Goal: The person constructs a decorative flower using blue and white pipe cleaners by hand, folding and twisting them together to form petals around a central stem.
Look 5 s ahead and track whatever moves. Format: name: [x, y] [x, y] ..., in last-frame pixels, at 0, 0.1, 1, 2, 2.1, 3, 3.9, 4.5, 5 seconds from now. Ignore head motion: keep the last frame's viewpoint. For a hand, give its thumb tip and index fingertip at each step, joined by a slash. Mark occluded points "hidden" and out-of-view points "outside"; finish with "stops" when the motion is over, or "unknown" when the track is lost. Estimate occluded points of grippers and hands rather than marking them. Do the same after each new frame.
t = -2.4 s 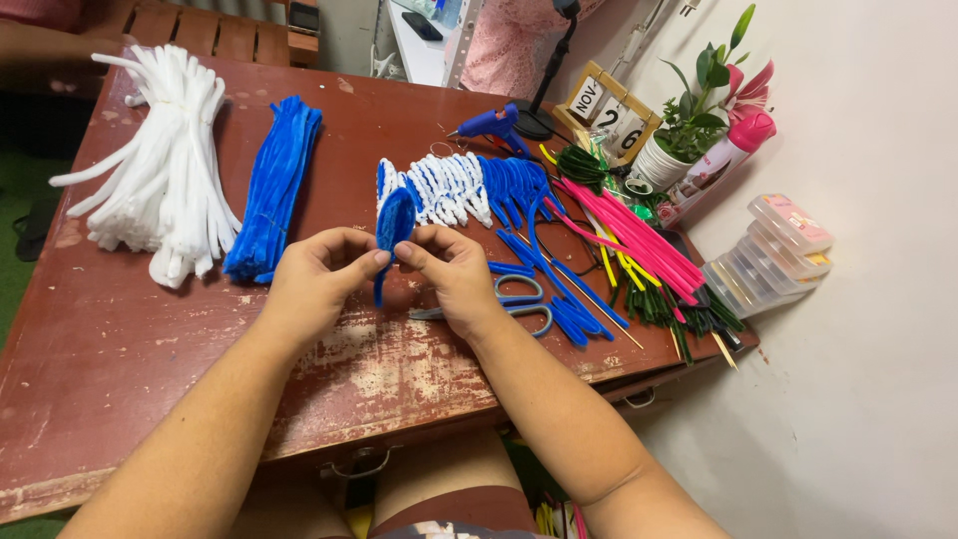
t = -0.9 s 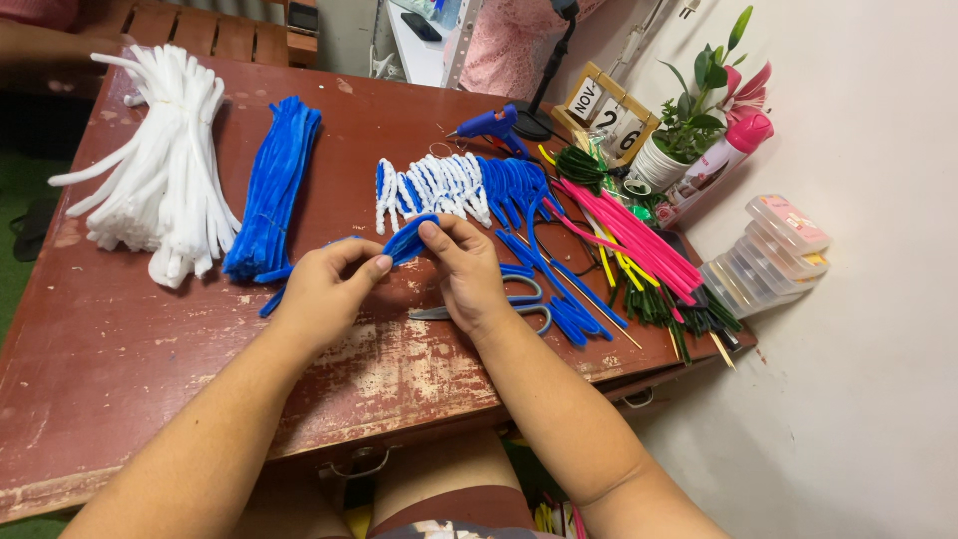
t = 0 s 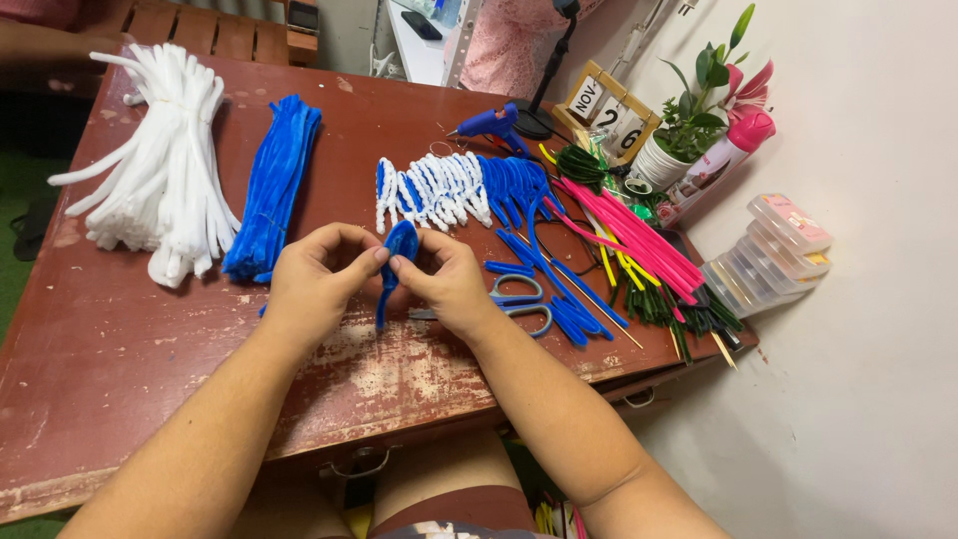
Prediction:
blue pipe cleaner petal: [398, 252] [397, 250] [464, 206] [407, 263] [402, 279] [410, 277] stops
blue pipe cleaner petal: [310, 263] [310, 263] [310, 263] [378, 288] [380, 293] [394, 287] stops
bunch of short blue pipe cleaner pieces: [510, 269] [510, 269] [510, 269] [510, 269] [510, 269] [510, 269] [510, 269] [510, 269] [492, 258]
left hand: [387, 251]/[382, 245] [387, 254]/[382, 250] [237, 193]/[248, 186] [366, 266]/[362, 269] [372, 263]/[373, 269] [290, 206]/[307, 200] [302, 212]/[314, 201] [305, 212]/[317, 203] [310, 216]/[323, 206]
right hand: [385, 257]/[390, 252] [381, 259]/[388, 256] [459, 234]/[475, 200] [408, 266]/[417, 269] [398, 276]/[408, 285] [538, 218]/[540, 216] [524, 244]/[514, 226] [508, 256]/[506, 229] [498, 272]/[493, 252]

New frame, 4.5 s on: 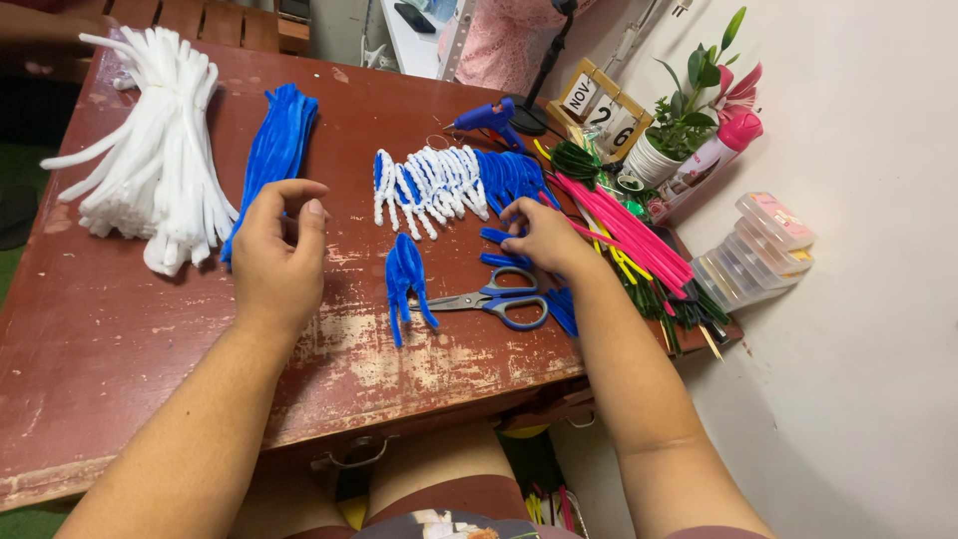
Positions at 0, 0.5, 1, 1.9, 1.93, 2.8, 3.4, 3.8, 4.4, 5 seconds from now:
blue pipe cleaner petal: [410, 268] [410, 268] [410, 268] [407, 270] [408, 266] [470, 247] stops
blue pipe cleaner petal: [397, 275] [397, 275] [397, 275] [397, 276] [399, 273] [453, 248] stops
bunch of short blue pipe cleaner pieces: [503, 249] [494, 248] [442, 245] [248, 190] [250, 192] [311, 203] [297, 207] [313, 218] [312, 218] [316, 208]
long blue pipe cleaner: [560, 269] [560, 269] [560, 269] [560, 269] [560, 269] [541, 248] [406, 227] [358, 238] [383, 259] [394, 218]
left hand: [306, 201]/[318, 192] [311, 205]/[324, 195] [362, 218]/[392, 243] [263, 176]/[275, 174] [266, 176]/[279, 175] [322, 196]/[323, 190] [314, 190]/[330, 183] [357, 228]/[363, 206] [347, 224]/[356, 214] [336, 205]/[331, 180]
right hand: [503, 249]/[501, 223] [495, 264]/[489, 245] [440, 249]/[429, 238] [391, 284]/[388, 253] [398, 278]/[394, 247] [521, 223]/[531, 218] [414, 229]/[392, 245] [373, 244]/[360, 267] [376, 264]/[365, 282] [385, 229]/[372, 219]

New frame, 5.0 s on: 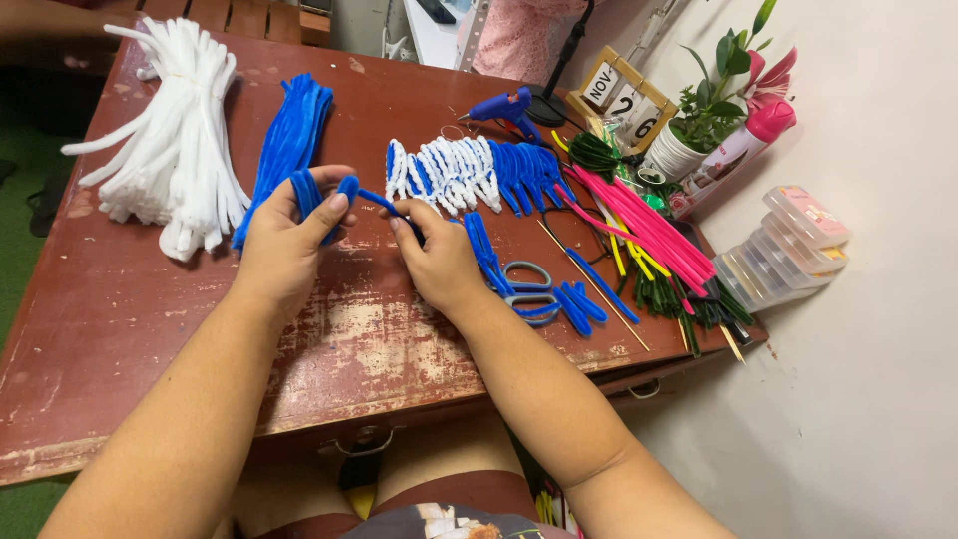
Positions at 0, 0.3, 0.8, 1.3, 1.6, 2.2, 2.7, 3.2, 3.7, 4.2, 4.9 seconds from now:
bunch of short blue pipe cleaner pieces: [322, 198] [329, 204] [347, 214] [353, 212] [357, 217] [351, 216] [354, 220] [356, 222] [355, 221] [359, 227] [363, 227]
long blue pipe cleaner: [389, 207] [386, 210] [384, 223] [385, 215] [383, 220] [384, 218] [382, 221] [381, 222] [390, 214] [380, 226] [384, 224]
left hand: [346, 196]/[342, 172] [351, 200]/[346, 191] [346, 196]/[359, 172] [350, 214]/[367, 187] [353, 228]/[368, 197] [345, 223]/[360, 185] [355, 228]/[359, 186] [360, 233]/[368, 198] [356, 217]/[371, 185] [350, 229]/[362, 198] [378, 257]/[376, 191]

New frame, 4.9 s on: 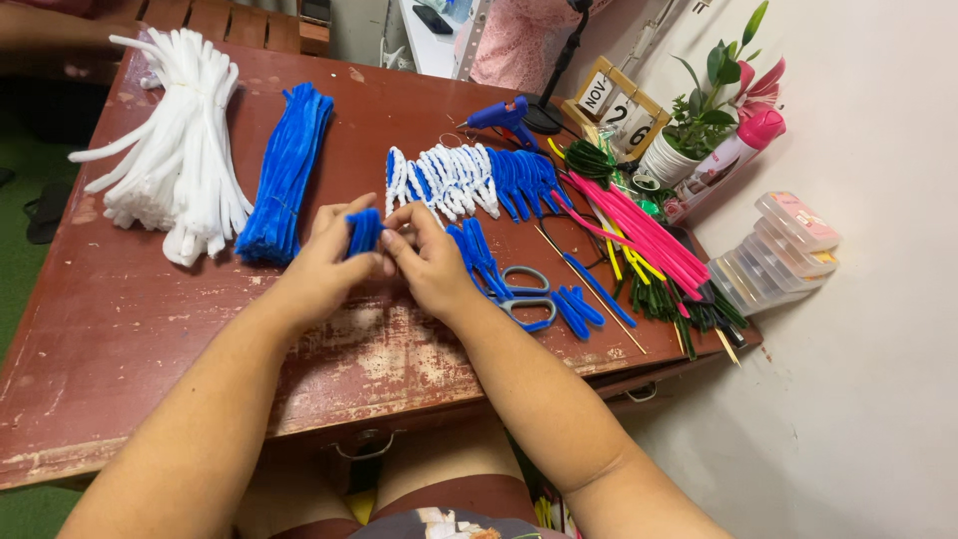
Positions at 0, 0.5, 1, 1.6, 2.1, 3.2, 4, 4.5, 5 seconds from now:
bunch of short blue pipe cleaner pieces: [362, 232] [357, 242] [364, 234] [371, 227] [279, 190] [290, 198] [342, 243] [332, 236] [346, 221]
long blue pipe cleaner: [383, 229] [378, 229] [382, 227] [386, 228] [352, 220] [365, 235] [377, 235] [413, 217] [409, 205]
left hand: [377, 261]/[375, 196] [363, 213]/[375, 198] [365, 223]/[380, 200] [366, 217]/[387, 203] [288, 172]/[294, 159] [322, 185]/[308, 170] [375, 239]/[380, 230] [368, 235]/[370, 223] [369, 247]/[356, 189]
right hand: [386, 235]/[382, 230] [379, 235]/[378, 226] [388, 230]/[383, 225] [387, 236]/[379, 244] [382, 246]/[383, 227] [440, 189]/[444, 181] [384, 237]/[381, 228] [470, 184]/[471, 182] [472, 182]/[469, 182]

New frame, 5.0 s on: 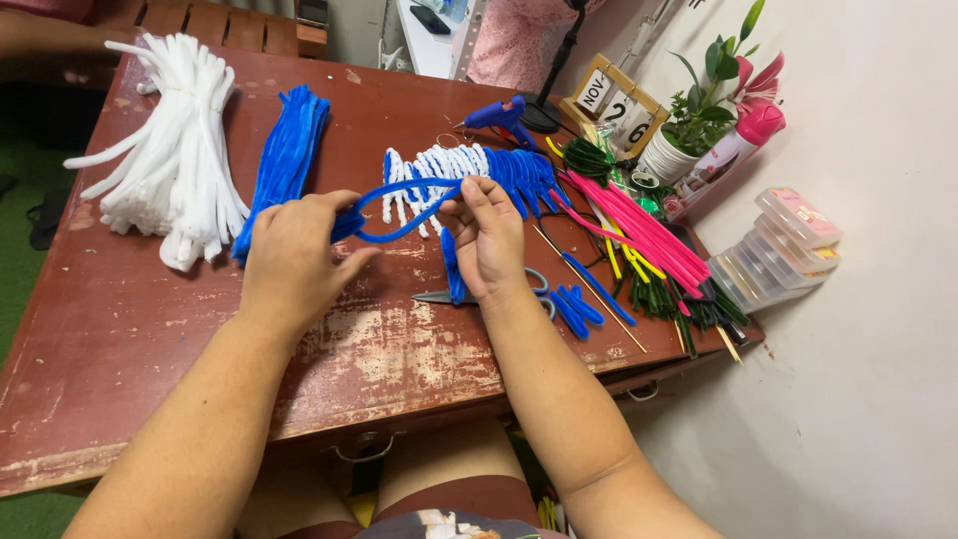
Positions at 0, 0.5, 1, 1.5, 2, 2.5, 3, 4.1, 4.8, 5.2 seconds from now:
bunch of short blue pipe cleaner pieces: [344, 225] [335, 224] [337, 231] [323, 233] [326, 232] [333, 232] [354, 209] [356, 295] [366, 286] [354, 257]
long blue pipe cleaner: [407, 208] [407, 201] [415, 202] [420, 200] [424, 200] [427, 202] [462, 204] [447, 231] [469, 229] [450, 201]
left hand: [368, 251]/[354, 193] [359, 231]/[340, 203] [364, 234]/[349, 223] [361, 229]/[347, 223] [364, 224]/[357, 215] [367, 226]/[367, 214] [358, 225]/[334, 178] [363, 234]/[391, 229] [384, 277]/[383, 278] [391, 259]/[393, 247]
right hand: [470, 184]/[468, 183] [475, 183]/[471, 183] [485, 179]/[481, 180] [495, 175]/[492, 175] [500, 176]/[496, 177] [426, 201]/[411, 188] [429, 197]/[424, 198] [397, 260]/[397, 254] [415, 250]/[414, 245] [445, 212]/[423, 200]

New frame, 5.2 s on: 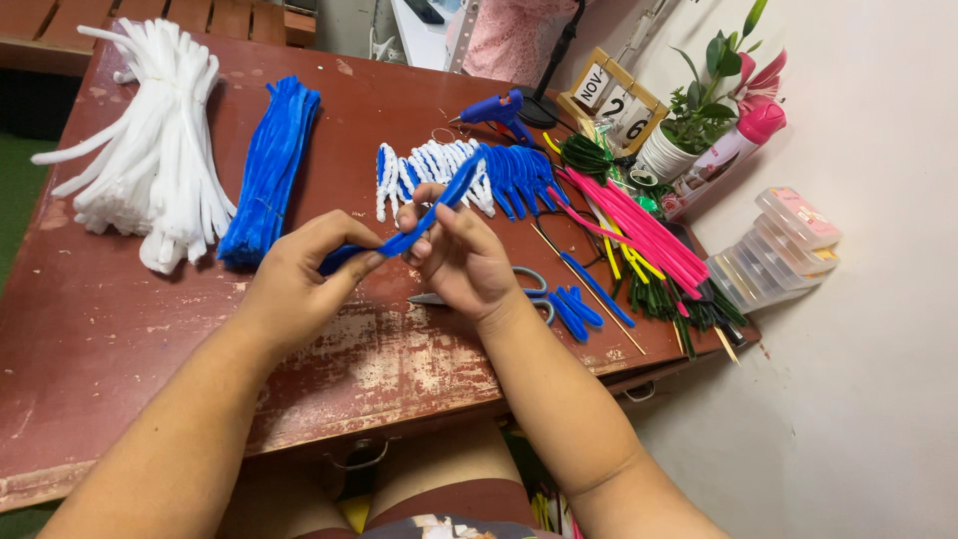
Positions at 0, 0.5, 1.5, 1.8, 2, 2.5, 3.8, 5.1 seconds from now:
bunch of short blue pipe cleaner pieces: [344, 256] [342, 258] [328, 263] [331, 258] [328, 256] [328, 243] [334, 247] [347, 258]
long blue pipe cleaner: [445, 198] [455, 238] [395, 285] [392, 272] [389, 267] [376, 227] [381, 237] [391, 243]
left hand: [383, 257]/[385, 245] [377, 249]/[383, 247] [358, 261]/[373, 256] [366, 259]/[372, 254] [365, 259]/[369, 258] [363, 228]/[367, 218] [364, 246]/[365, 239] [378, 244]/[377, 242]
right hand: [439, 208]/[416, 196] [429, 219]/[407, 218] [370, 272]/[365, 262] [384, 252]/[377, 249] [381, 256]/[375, 251] [389, 231]/[387, 229] [385, 240]/[388, 229] [385, 246]/[398, 245]

